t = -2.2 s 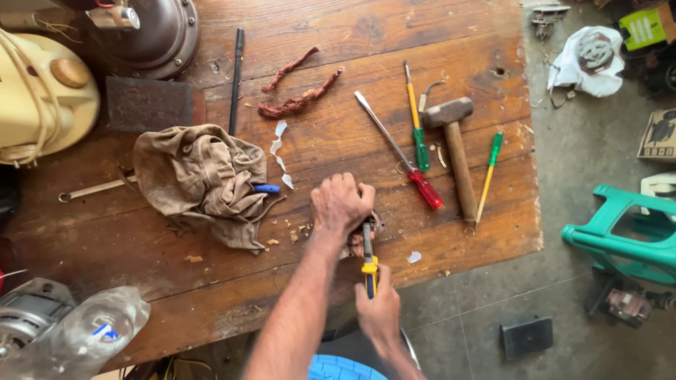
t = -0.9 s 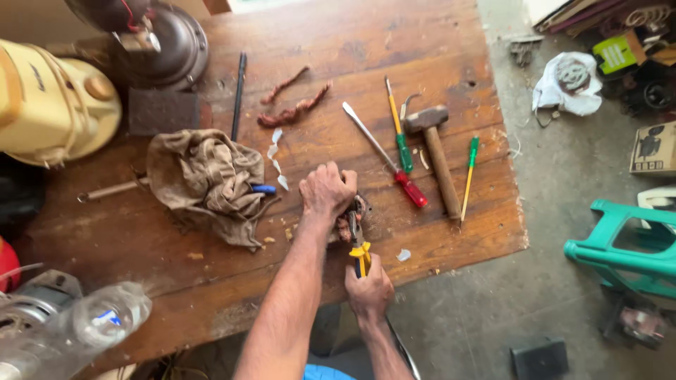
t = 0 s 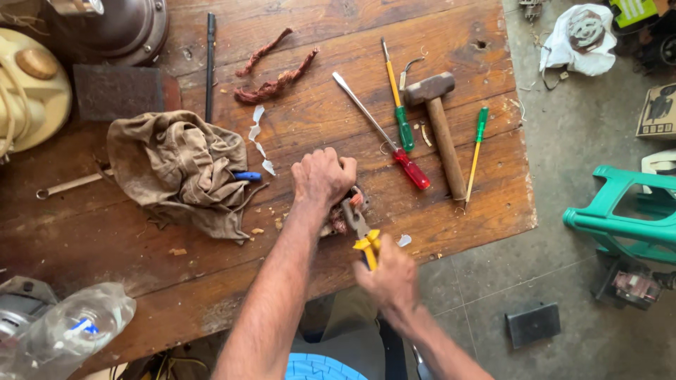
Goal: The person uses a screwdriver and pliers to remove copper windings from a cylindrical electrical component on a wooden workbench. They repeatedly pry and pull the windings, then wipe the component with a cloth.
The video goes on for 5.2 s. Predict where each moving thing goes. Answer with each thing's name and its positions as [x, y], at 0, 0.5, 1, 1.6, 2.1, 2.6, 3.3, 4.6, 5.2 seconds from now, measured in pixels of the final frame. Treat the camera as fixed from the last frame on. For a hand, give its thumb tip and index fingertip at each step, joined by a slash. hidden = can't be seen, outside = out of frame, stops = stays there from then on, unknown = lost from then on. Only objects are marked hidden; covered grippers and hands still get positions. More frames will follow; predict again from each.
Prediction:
yellow-handled pliers: [367, 241] [387, 278] [409, 240] [432, 217] [432, 225] stops
cylindrical motor stator: [344, 211] [353, 197] [357, 196] [356, 196] [348, 196] [347, 208] [343, 212] [343, 214] [337, 203]
copper winding bundle: [349, 211] [364, 232] [391, 217] [372, 213] stops
left hand: [343, 159]/[330, 165] [329, 148]/[326, 170] [361, 237]/[364, 197] [382, 210]/[360, 190] [358, 203]/[362, 187] [350, 213]/[337, 190] [349, 198]/[347, 185] [327, 217]/[346, 204] [301, 226]/[335, 198]
right hand: [363, 258]/[378, 254] [381, 301]/[402, 280] [407, 261]/[413, 254] [420, 235]/[430, 213] [380, 250]/[392, 220] [339, 233]/[370, 162] [343, 184]/[333, 145] [356, 198]/[332, 152] [339, 232]/[337, 156]

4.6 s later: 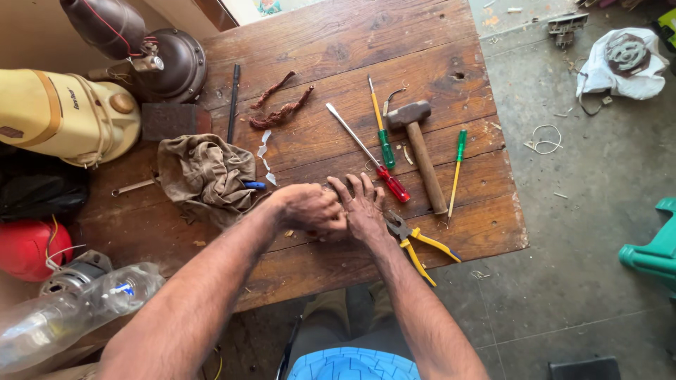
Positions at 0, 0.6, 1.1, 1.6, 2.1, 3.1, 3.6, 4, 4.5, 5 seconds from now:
yellow-handled pliers: [410, 237] [410, 237] [410, 237] [410, 237] [410, 237] [410, 237] [410, 237] [410, 237] [406, 239] [360, 244]
cylindrical motor stator: [334, 224] [328, 213] [329, 223] [332, 210] [327, 206] [331, 214] [323, 207] [324, 207] [336, 213] [341, 209]
copper winding bundle: [340, 217] [340, 217] [337, 214] [334, 211] [331, 208] [329, 209] [328, 210] [337, 213] stops
left hand: [320, 226]/[337, 216] [299, 232]/[324, 208] [329, 228]/[332, 207] [350, 216]/[342, 211] [347, 211]/[320, 194] [322, 209]/[316, 206] [336, 214]/[328, 233] [325, 234]/[312, 191] [340, 190]/[334, 198] [342, 205]/[337, 199]
right hand: [347, 211]/[322, 169] [330, 240]/[327, 173] [350, 207]/[322, 168] [336, 222]/[326, 172] [335, 200]/[325, 171] [323, 243]/[327, 171] [329, 222]/[327, 171] [366, 238]/[386, 202] [406, 259]/[415, 254] [361, 265]/[347, 263]

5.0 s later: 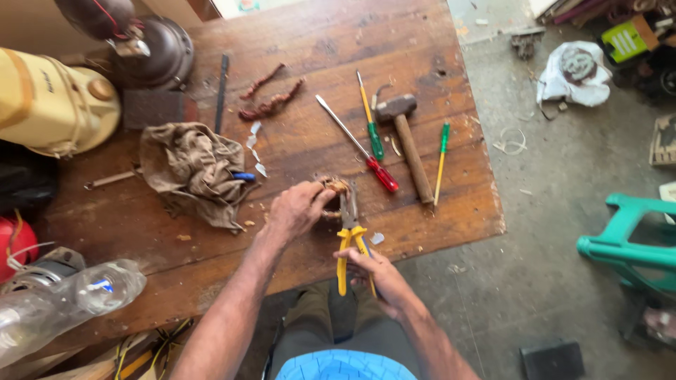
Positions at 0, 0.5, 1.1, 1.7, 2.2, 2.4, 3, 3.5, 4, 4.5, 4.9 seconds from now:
yellow-handled pliers: [352, 232] [385, 210] [389, 224] [389, 224] [381, 207] [378, 213] [364, 227] [362, 205] [360, 224] [377, 226] [375, 234]
cylindrical motor stator: [332, 198] [332, 200] [332, 200] [332, 200] [332, 194] [333, 196] [341, 198] [337, 195] [338, 205] [355, 216] [359, 213]
copper winding bundle: [336, 187] [336, 187] [336, 187] [336, 187] [336, 187] [336, 187] [336, 187] [336, 187] [336, 187] [346, 213] [351, 213]
left hand: [334, 194]/[327, 189] [352, 268]/[338, 247] [483, 337]/[485, 296] [439, 244]/[439, 222] [338, 191]/[333, 185] [338, 193]/[331, 185] [332, 171]/[340, 160] [335, 179]/[335, 164] [338, 164]/[333, 164] [361, 177]/[355, 190] [356, 178]/[352, 190]
right hand: [353, 252]/[338, 252] [396, 218]/[390, 203] [560, 255]/[437, 200] [405, 250]/[414, 217] [368, 227]/[381, 205] [378, 219]/[376, 226] [371, 251]/[364, 242] [379, 225]/[370, 221] [371, 243]/[367, 256] [383, 260]/[400, 274] [381, 268]/[392, 262]

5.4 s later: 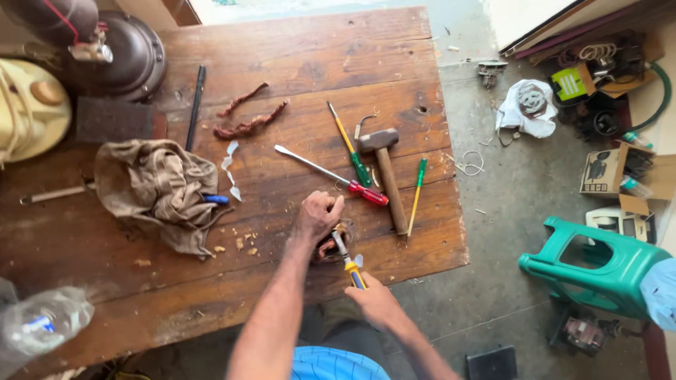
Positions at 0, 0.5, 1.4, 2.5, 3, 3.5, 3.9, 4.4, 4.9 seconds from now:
yellow-handled pliers: [352, 268] [356, 287] [354, 273] [359, 287] [346, 297] [356, 289] [347, 298] [331, 299] [356, 296]
cylindrical motor stator: [332, 241] [323, 267] [323, 265] [326, 272] [328, 271] [327, 260] [330, 263] [328, 264] [327, 249]
copper winding bundle: [328, 246] [321, 273] [328, 269] [328, 269] [329, 275] [328, 266] [331, 269] hidden hidden
left hand: [346, 198]/[336, 209] [347, 222]/[333, 234] [348, 219]/[332, 230] [355, 226]/[338, 240] [353, 221]/[340, 235] [353, 215]/[338, 225] [353, 217]/[343, 228] [359, 225]/[345, 233] [339, 276]/[331, 256]
right hand: [347, 288]/[356, 290] [353, 306]/[361, 297] [363, 286]/[354, 297] [364, 316]/[361, 321] [340, 315]/[344, 310] [355, 305]/[337, 312] [338, 314]/[340, 325] [319, 304]/[321, 300] [351, 296]/[342, 308]

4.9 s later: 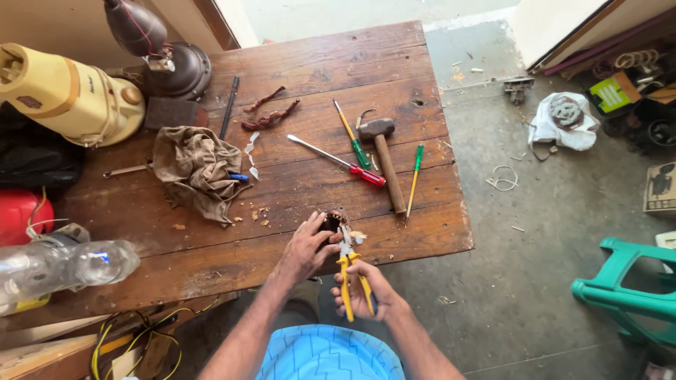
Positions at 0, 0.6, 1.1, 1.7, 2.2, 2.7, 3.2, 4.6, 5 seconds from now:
yellow-handled pliers: [349, 259] [337, 259] [338, 239] [329, 274] [325, 250] [319, 217] [356, 208] [340, 200] [340, 200]
cylindrical motor stator: [332, 227] [333, 218] [320, 212] [334, 238] [314, 206] [311, 210] stops
copper winding bundle: hidden [330, 215] [329, 227] [327, 242] [323, 208] [284, 173] [263, 194] [277, 211] [273, 199]
left hand: [340, 249]/[334, 232] [319, 239]/[322, 228] [324, 203]/[317, 193] [356, 193]/[353, 188] [301, 204]/[311, 202] [269, 194]/[270, 192] [258, 209]/[266, 222] [270, 231]/[275, 222] [257, 202]/[266, 179]
right hand: [350, 268]/[340, 278] [331, 265]/[337, 272] [334, 251]/[333, 262] [322, 281]/[335, 277] [312, 264]/[317, 257] [316, 232]/[321, 229] [341, 208]/[348, 174] [285, 215]/[301, 216] [292, 224]/[302, 219]

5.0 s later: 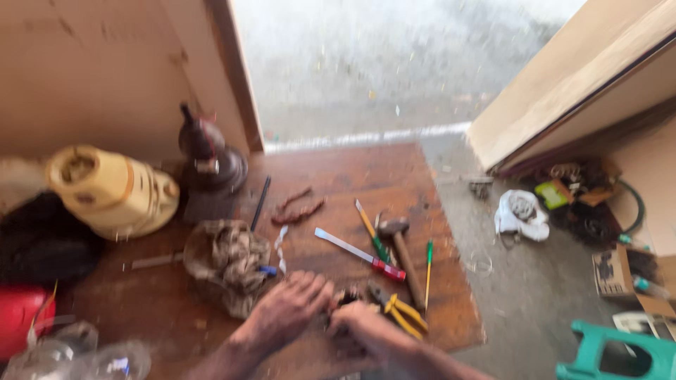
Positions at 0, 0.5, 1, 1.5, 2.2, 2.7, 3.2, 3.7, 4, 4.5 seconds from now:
copper winding bundle: [332, 306] [314, 305] [329, 305] [316, 280] [336, 329] [298, 227] stops
brown cloth: [229, 263] [229, 263] [229, 263] [229, 263] [229, 263] [229, 263] [229, 263] [202, 254] [271, 343] [362, 343]
left hand: [318, 310]/[328, 287] [333, 301]/[324, 323] [313, 291]/[311, 285] [324, 290]/[320, 307] [322, 313]/[322, 310] [298, 253]/[278, 224] [333, 305]/[327, 291] [183, 265]/[182, 266] [227, 331]/[243, 315] [320, 355]/[308, 331]
right hand: [334, 327]/[346, 322] [338, 305]/[328, 266] [331, 317]/[343, 316] [332, 290]/[327, 249] [334, 345]/[350, 349] outside/[392, 360] [420, 315]/[411, 284] [383, 348]/[380, 318] [274, 341]/[270, 306] [377, 335]/[371, 329]

